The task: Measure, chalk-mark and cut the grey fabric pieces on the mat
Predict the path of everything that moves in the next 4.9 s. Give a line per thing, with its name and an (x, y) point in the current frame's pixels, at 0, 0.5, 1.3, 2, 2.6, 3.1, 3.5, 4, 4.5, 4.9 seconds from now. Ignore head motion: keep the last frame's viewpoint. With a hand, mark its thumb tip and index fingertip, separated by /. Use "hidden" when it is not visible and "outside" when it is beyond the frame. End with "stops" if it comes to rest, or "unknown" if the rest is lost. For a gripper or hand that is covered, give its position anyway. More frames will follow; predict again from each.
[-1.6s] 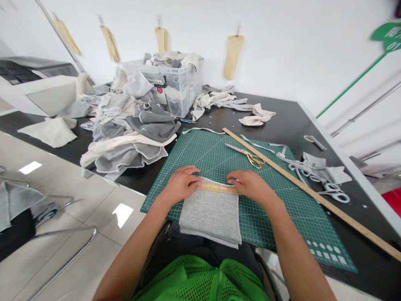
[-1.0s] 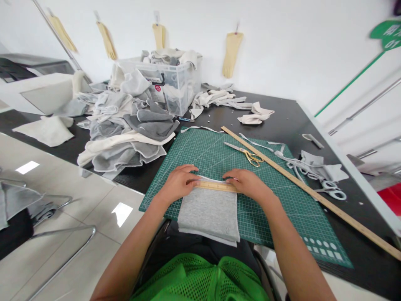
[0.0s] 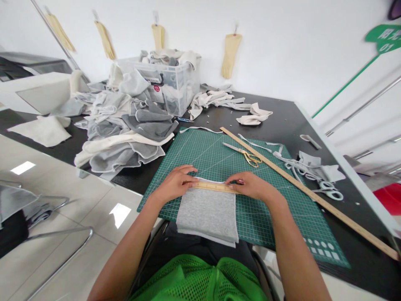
left hand: (195, 184)/(200, 182) (194, 183)/(200, 181) (190, 182)/(196, 180) (189, 181)/(195, 179) (189, 180)/(194, 183) (201, 183)/(196, 184) (201, 184)/(201, 185) (209, 188)/(210, 183) (207, 192)/(215, 186) (213, 193)/(216, 186)

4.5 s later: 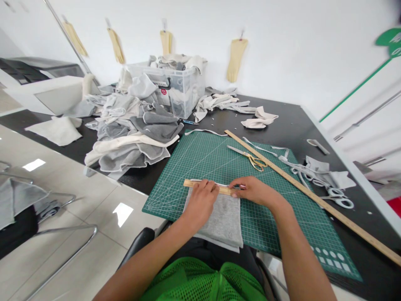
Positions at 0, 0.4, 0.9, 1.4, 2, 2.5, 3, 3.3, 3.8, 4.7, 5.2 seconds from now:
left hand: (212, 195)/(219, 189) (218, 196)/(220, 189) (225, 205)/(222, 189) (227, 206)/(222, 187) (232, 210)/(221, 186) (232, 209)/(222, 186) (232, 209)/(222, 186) (232, 209)/(225, 188) (232, 209)/(224, 187) (234, 212)/(225, 188) (234, 211)/(224, 188)

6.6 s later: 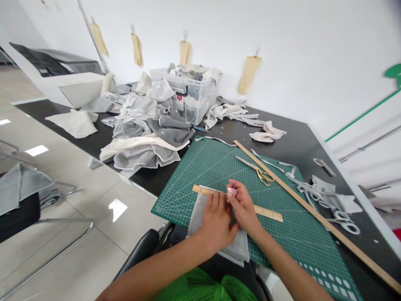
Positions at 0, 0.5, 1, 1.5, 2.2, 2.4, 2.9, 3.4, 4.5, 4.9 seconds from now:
pink tailor's chalk: (232, 192) (210, 184) (206, 188) (212, 183) (209, 185) stops
left hand: (239, 223)/(233, 195) (243, 226)/(234, 193) (244, 228)/(234, 198) stops
right hand: (230, 192)/(229, 182) (210, 185)/(205, 176) (211, 185)/(206, 190) (214, 184)/(208, 186) (210, 185)/(209, 189) (209, 184)/(209, 187) (213, 189)/(213, 193) (211, 186)/(209, 190) stops

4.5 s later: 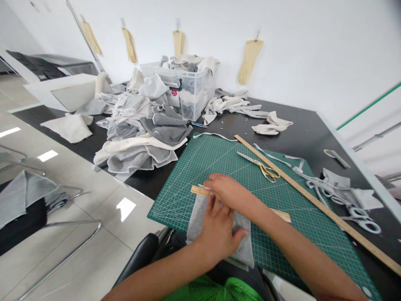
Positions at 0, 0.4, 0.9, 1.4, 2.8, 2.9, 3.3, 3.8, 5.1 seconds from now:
grey fabric piece: (221, 227) (221, 227) (221, 227) (221, 227) (223, 227) (226, 226) (226, 216) (221, 204) (219, 178)
short wooden ruler: (239, 203) (238, 203) (239, 203) (240, 204) (245, 200) (247, 197) (247, 188) (239, 178) (284, 163)
pink tailor's chalk: (206, 187) (208, 186) (203, 187) (216, 192) (277, 189) (284, 191) (291, 192) hidden (296, 193)
left hand: (250, 234)/(239, 201) (249, 232)/(237, 202) (250, 233)/(239, 203) (249, 233)/(237, 200) (246, 203)/(243, 199) (248, 199)/(245, 193) (249, 191)/(246, 187) (241, 174)/(238, 178) (220, 156)/(219, 146)
right hand: (210, 190)/(209, 192) (210, 188)/(209, 191) (209, 189)/(205, 192) (217, 191)/(218, 194) (280, 186)/(273, 187) (287, 188)/(281, 189) (288, 189)/(288, 188) (261, 186)/(265, 186) (301, 179)/(302, 178)

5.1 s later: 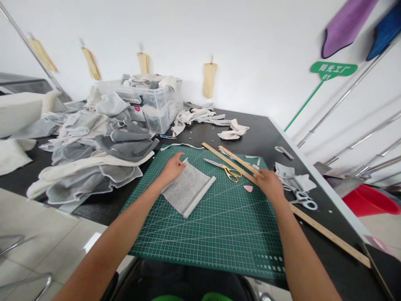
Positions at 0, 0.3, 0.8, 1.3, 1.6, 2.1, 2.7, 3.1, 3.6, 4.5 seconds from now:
grey fabric piece: (188, 187) (196, 191) (189, 182) (190, 184) (196, 187) (203, 185) (209, 185) (208, 185) (205, 210) (205, 210)
gold-handled scissors: (225, 168) (225, 168) (225, 170) (223, 172) (225, 175) (217, 172) (214, 181) (212, 180) (212, 182) (225, 258)
left hand: (185, 165)/(185, 155) (194, 167)/(195, 168) (183, 166)/(182, 163) (185, 174)/(181, 167) (192, 173)/(187, 169) (195, 167)/(193, 167) (200, 186)/(196, 185) (204, 194)/(205, 183) (193, 225)/(199, 206) (184, 242)/(191, 238)
right hand: (257, 174)/(258, 173) (250, 172)/(249, 167) (227, 180)/(227, 171) (227, 183)/(228, 174) (225, 178)/(232, 172) (220, 176)/(217, 178) (210, 184)/(212, 179) (208, 184)/(212, 177) (208, 185)/(209, 180) outside/(222, 253)

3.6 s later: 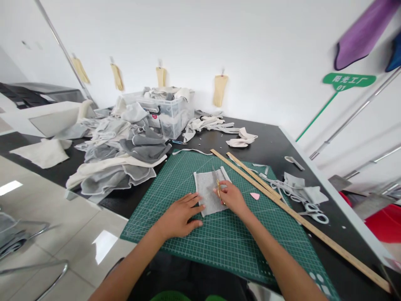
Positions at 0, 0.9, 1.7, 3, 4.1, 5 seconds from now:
gold-handled scissors: (219, 187) (229, 259) outside (197, 279) stops
left hand: (201, 224)/(206, 208) (192, 239)/(198, 236) (183, 250)/(191, 247) (183, 249)/(188, 241) stops
right hand: (215, 189)/(217, 185) (226, 299)/(226, 253) outside (194, 298)/(195, 291) (196, 299)/(197, 292) outside/(196, 294)

